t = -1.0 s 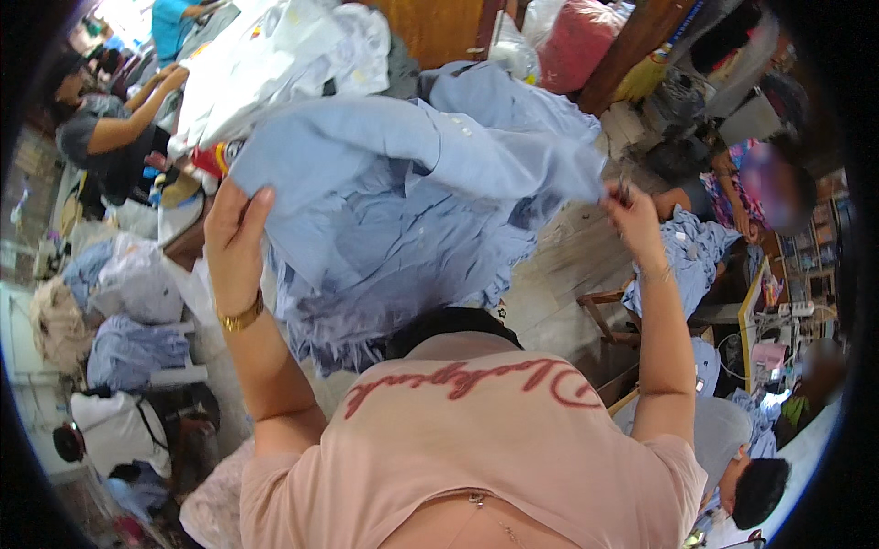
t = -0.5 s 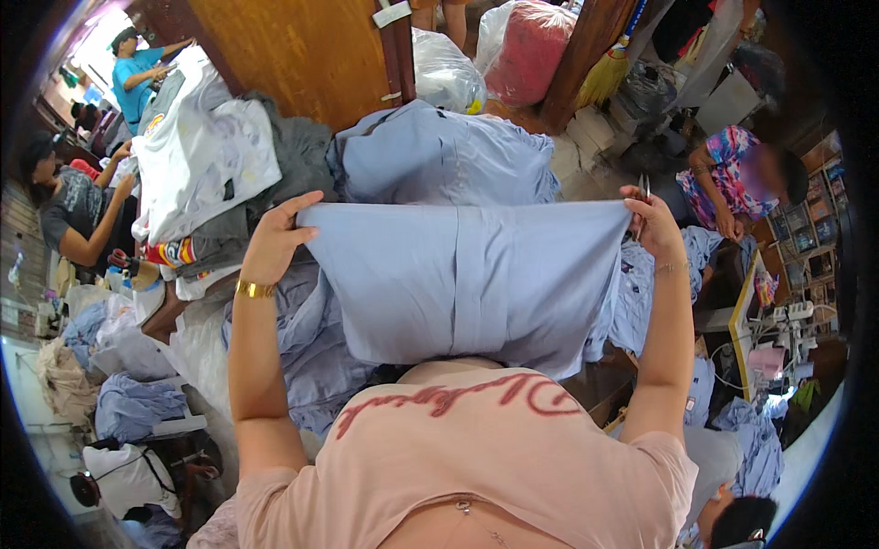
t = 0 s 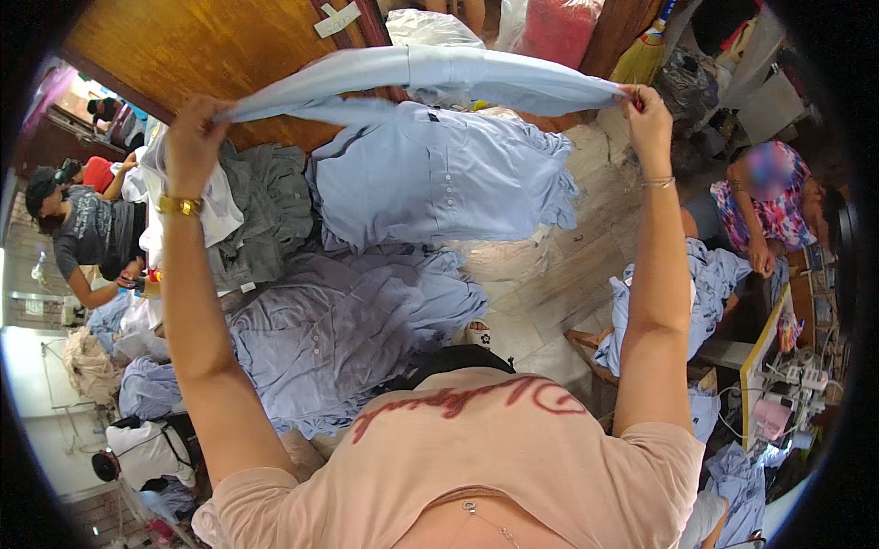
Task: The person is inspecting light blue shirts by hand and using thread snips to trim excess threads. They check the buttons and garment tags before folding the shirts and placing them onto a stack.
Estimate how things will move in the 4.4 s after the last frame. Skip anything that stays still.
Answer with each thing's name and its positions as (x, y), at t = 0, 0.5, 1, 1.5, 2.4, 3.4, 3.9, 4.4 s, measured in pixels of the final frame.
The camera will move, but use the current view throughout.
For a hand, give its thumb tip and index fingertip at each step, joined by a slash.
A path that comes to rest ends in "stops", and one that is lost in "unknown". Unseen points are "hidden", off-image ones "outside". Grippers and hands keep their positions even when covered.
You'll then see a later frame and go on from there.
light blue button-up shirt: (429, 71) (440, 182) (442, 172) (439, 173) (420, 188) stops
light blue button-up shirt: (343, 327) (343, 327) (343, 327) (343, 327) (343, 327) (342, 311) (350, 309) (353, 311)
small metal thread snips: (630, 96) (545, 217) (477, 199) (492, 210) hidden (419, 361) (428, 368) (455, 384)
left hand: (229, 123)/(230, 108) (348, 236)/(353, 229) (405, 160)/(395, 160) (297, 166)/(287, 169) (209, 547)/outside (238, 390)/(229, 374) (245, 378)/(248, 376) (244, 396)/(245, 396)
right hand: (620, 102)/(621, 93) (548, 214)/(545, 211) (473, 205)/(470, 197) (488, 215)/(488, 203) (531, 287)/(529, 285) (404, 338)/(418, 332) (426, 347)/(431, 351) (452, 368)/(452, 360)

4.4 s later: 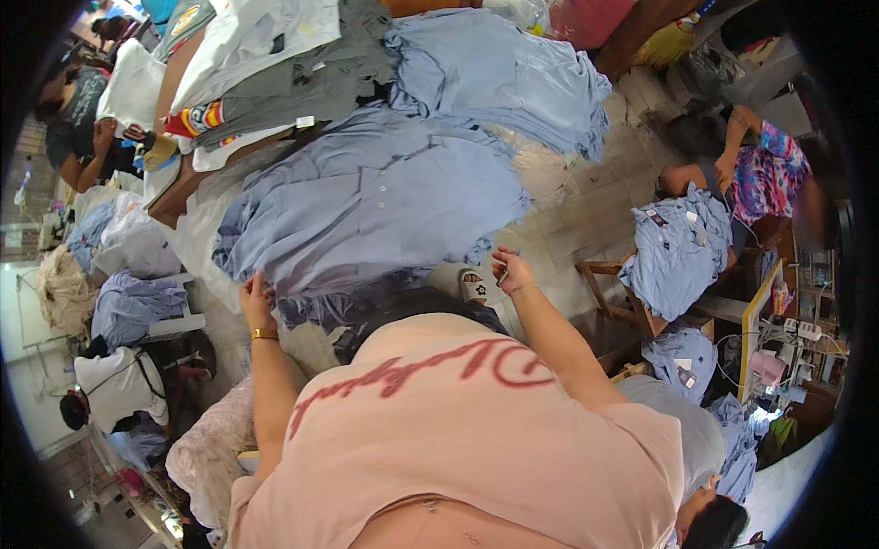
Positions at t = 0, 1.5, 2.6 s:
light blue button-up shirt: (378, 206) (362, 185) (371, 203)
small metal thread snips: (501, 272) (557, 155) (503, 219)
left hand: (257, 274)/(255, 277) (160, 252)/(169, 253) (244, 288)/(256, 280)
right hand: (501, 253)/(499, 247) (565, 121)/(564, 136) (505, 192)/(506, 201)

